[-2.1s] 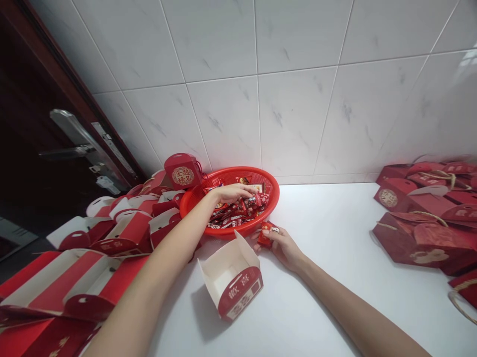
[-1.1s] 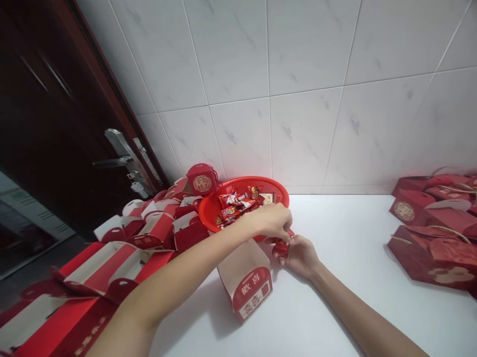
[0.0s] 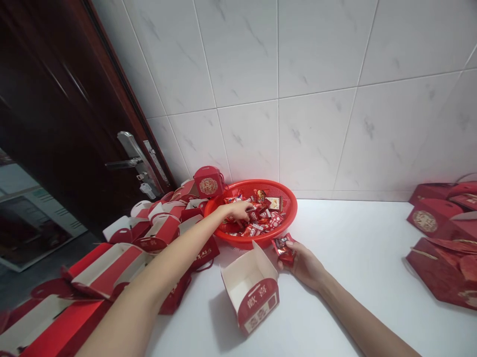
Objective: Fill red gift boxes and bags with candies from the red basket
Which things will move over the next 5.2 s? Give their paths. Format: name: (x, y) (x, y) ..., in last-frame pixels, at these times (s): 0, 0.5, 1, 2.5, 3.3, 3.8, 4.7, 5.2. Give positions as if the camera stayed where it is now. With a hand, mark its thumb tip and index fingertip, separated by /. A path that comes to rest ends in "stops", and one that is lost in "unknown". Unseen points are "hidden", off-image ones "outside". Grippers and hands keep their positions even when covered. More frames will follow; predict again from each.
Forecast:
red gift box with printed label: (251, 289) (251, 289) (251, 289) (251, 289) (250, 301) (257, 320) (260, 328) (260, 330)
handful of red wrapped candies: (284, 250) (283, 250) (282, 250) (292, 228) (246, 262) (261, 307) (257, 311) (256, 326)
left hand: (250, 226)/(256, 216) (250, 210)/(253, 198) (252, 240)/(256, 231) (255, 206)/(253, 192) (231, 297)/(242, 281) (227, 345)/(247, 266) (229, 350)/(251, 270) (231, 356)/(252, 275)
right hand: (284, 242)/(280, 247) (284, 242)/(280, 248) (282, 243)/(277, 249) (293, 226)/(281, 223) (239, 277)/(237, 260) (270, 320)/(263, 323) (270, 284)/(270, 293) (268, 335)/(255, 331)

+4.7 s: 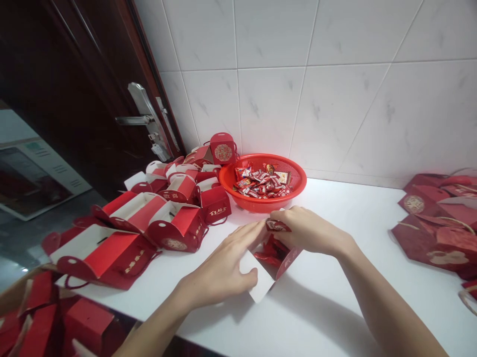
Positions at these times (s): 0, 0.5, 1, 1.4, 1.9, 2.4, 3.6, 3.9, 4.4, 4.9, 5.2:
red gift box with printed label: (271, 261) (271, 263) (273, 257) (275, 253) (272, 255) (276, 259) (276, 257) (286, 246) (295, 240) (338, 231) (443, 265)
left hand: (251, 269)/(270, 218) (252, 273)/(270, 223) (249, 260)/(262, 215) (257, 252)/(266, 222) (242, 219)/(258, 211) (272, 234)/(269, 210) (276, 243)/(275, 224) (277, 249)/(275, 218) (286, 246)/(284, 217) (279, 241)/(276, 219) (283, 250)/(286, 235)
right hand: (282, 231)/(284, 236) (281, 261)/(271, 258) (289, 238)/(280, 236) (298, 237)/(296, 233) (304, 286)/(296, 272) (303, 283)/(295, 268) (280, 268)/(263, 224) (286, 252)/(278, 223) (291, 250)/(278, 220) (335, 236)/(316, 202) (444, 271)/(409, 224)

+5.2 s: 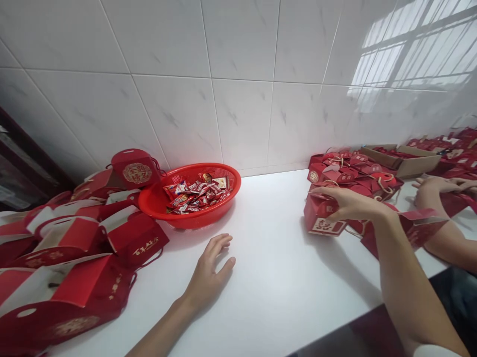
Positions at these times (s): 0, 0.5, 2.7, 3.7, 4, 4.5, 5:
red gift box with printed label: (323, 214) (339, 218) (309, 184) stops
red gift box with cord handle: (67, 297) (67, 297) (67, 297) (121, 316) (186, 279) (209, 254) (213, 264)
left hand: (232, 256)/(233, 240) (231, 257)/(235, 245) (177, 257)/(187, 254) (69, 296)/(79, 302) (154, 275)/(175, 250) (175, 254)/(198, 234) (175, 250)/(192, 229)
right hand: (329, 217)/(310, 194) (337, 220)/(322, 198) unknown

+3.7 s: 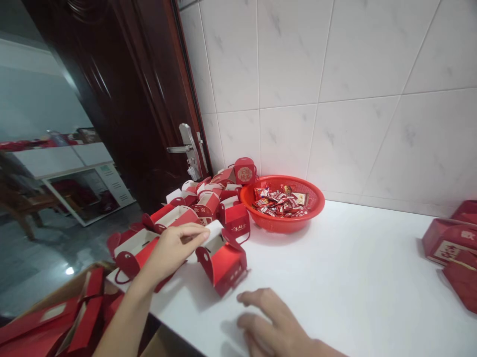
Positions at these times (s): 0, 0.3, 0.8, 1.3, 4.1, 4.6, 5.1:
red gift box with cord handle: (223, 261) (262, 264) (280, 255) (280, 265) (289, 273) stops
left hand: (213, 232)/(212, 238) (248, 246)/(263, 236) (261, 240)/(280, 232) (260, 236)/(274, 226) (289, 211)/(297, 200) (284, 199)/(293, 203) (291, 198)/(295, 201)
right hand: (250, 334)/(235, 328) (277, 274)/(262, 266) (284, 250)/(285, 247) unknown

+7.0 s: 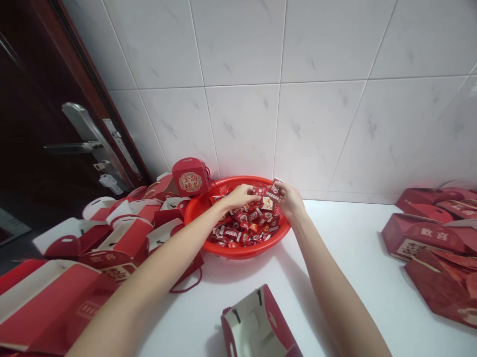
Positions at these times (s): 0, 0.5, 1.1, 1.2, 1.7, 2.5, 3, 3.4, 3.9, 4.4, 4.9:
left hand: (262, 199)/(258, 201) (262, 188)/(264, 190) (264, 191)/(265, 179) (260, 191)/(265, 183) (258, 234)/(267, 221) (259, 233)/(266, 232) (259, 222)/(264, 216) (257, 198)/(256, 196) (262, 201)/(256, 201) (257, 188)/(251, 195) (250, 190)/(260, 191)

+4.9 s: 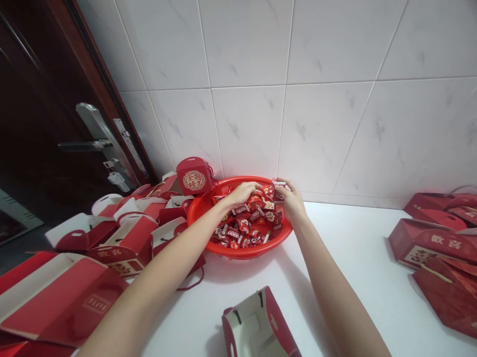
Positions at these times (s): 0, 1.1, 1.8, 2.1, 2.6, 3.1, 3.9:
left hand: (254, 190)/(264, 191) (264, 184)/(262, 193) (252, 196)/(249, 202) (238, 197)/(235, 200) (243, 222)/(237, 215) (253, 221)/(246, 215) (249, 228)/(249, 217)

